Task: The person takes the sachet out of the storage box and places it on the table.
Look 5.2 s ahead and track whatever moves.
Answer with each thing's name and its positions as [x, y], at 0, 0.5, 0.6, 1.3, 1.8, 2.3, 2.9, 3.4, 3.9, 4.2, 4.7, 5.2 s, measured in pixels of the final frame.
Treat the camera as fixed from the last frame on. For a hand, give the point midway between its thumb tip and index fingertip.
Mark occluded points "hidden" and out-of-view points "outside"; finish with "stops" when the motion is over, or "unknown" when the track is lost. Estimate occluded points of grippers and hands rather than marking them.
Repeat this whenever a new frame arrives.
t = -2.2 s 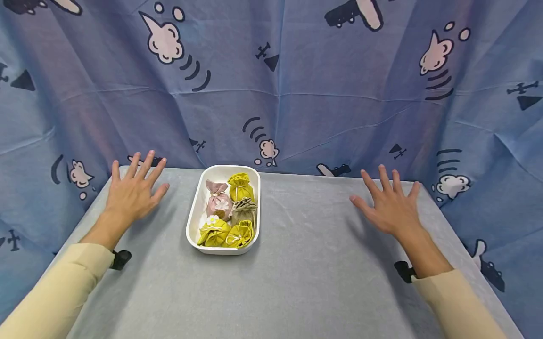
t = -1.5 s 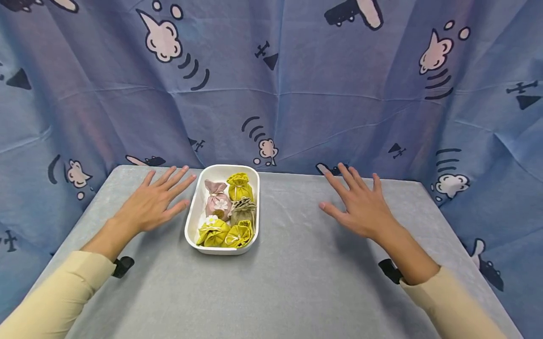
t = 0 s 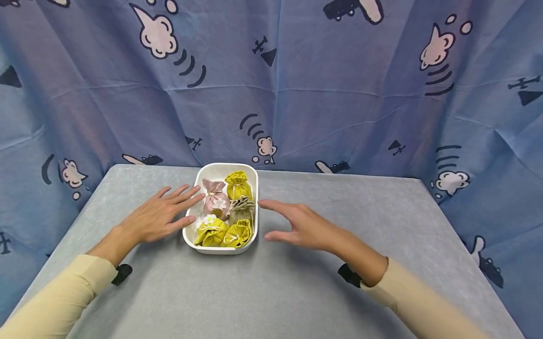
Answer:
yellow drawstring sachet: [238, 234] [238, 234] [238, 234] [238, 234] [236, 236] [235, 233] [237, 221] [258, 215] [286, 213] [296, 212] [303, 209] [304, 210]
right hand: [270, 219] [253, 231] [252, 231] [241, 235] [243, 234] [242, 226] [247, 210] [265, 202] [292, 198] [302, 197] [311, 194] [313, 193]

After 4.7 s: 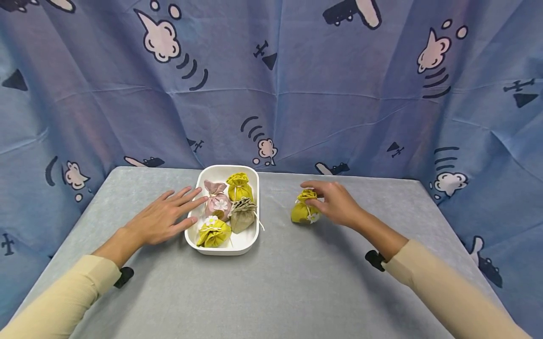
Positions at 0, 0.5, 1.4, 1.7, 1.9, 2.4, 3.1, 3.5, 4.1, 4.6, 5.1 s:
right hand: [311, 195] [313, 194] [289, 193] [274, 198] [264, 204] [239, 218] [223, 228] [222, 232] [215, 232] [216, 230] [219, 227]

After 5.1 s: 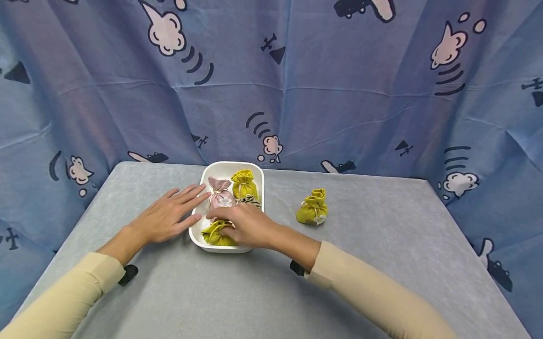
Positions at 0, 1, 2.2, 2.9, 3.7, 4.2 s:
yellow drawstring sachet: [219, 234] [238, 218] [287, 194] [291, 205] [285, 212] [280, 217]
right hand: [224, 225] [240, 205] [293, 178] [296, 189] [291, 197] [279, 195]

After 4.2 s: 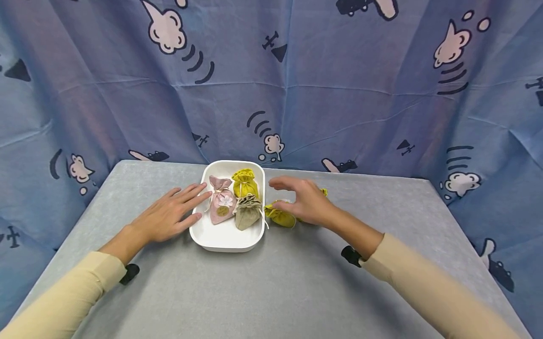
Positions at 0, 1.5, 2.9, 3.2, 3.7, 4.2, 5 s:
gray-green drawstring sachet: [248, 213] [246, 214] [246, 215] [247, 212] [259, 190] [272, 180] [293, 180]
right hand: [280, 195] [251, 201] [250, 198] [253, 192] [267, 171] [281, 160] [302, 163]

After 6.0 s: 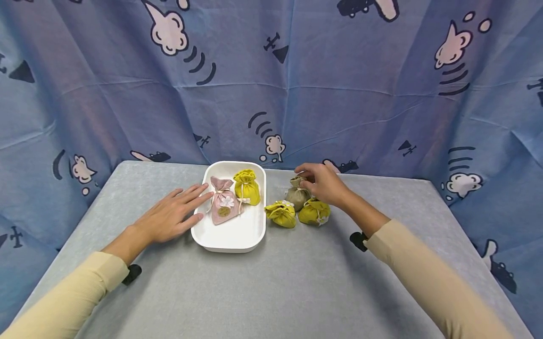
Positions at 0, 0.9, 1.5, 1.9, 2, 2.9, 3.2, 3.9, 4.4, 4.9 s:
yellow drawstring sachet: [247, 188] [247, 188] [247, 188] [247, 188] [247, 188] [244, 187] [243, 187] [245, 189] [246, 187] [249, 177]
right hand: [306, 179] [292, 170] [274, 171] [262, 173] [260, 172] [251, 173] [251, 173] [258, 169] [260, 169] [266, 159]

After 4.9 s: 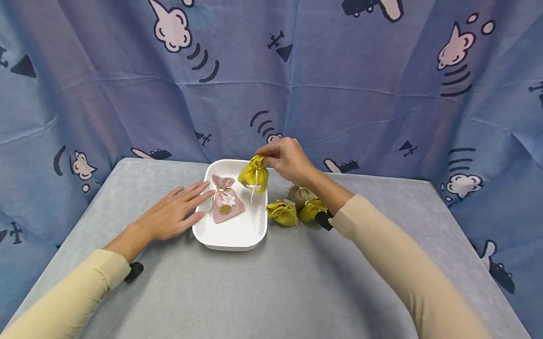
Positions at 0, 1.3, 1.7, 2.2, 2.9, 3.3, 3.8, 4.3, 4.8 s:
yellow drawstring sachet: [254, 175] [284, 167] [282, 168] [279, 170] [276, 182] stops
right hand: [268, 158] [295, 148] [291, 150] [289, 152] [286, 164] [281, 159] [263, 161] [244, 170] [236, 175]

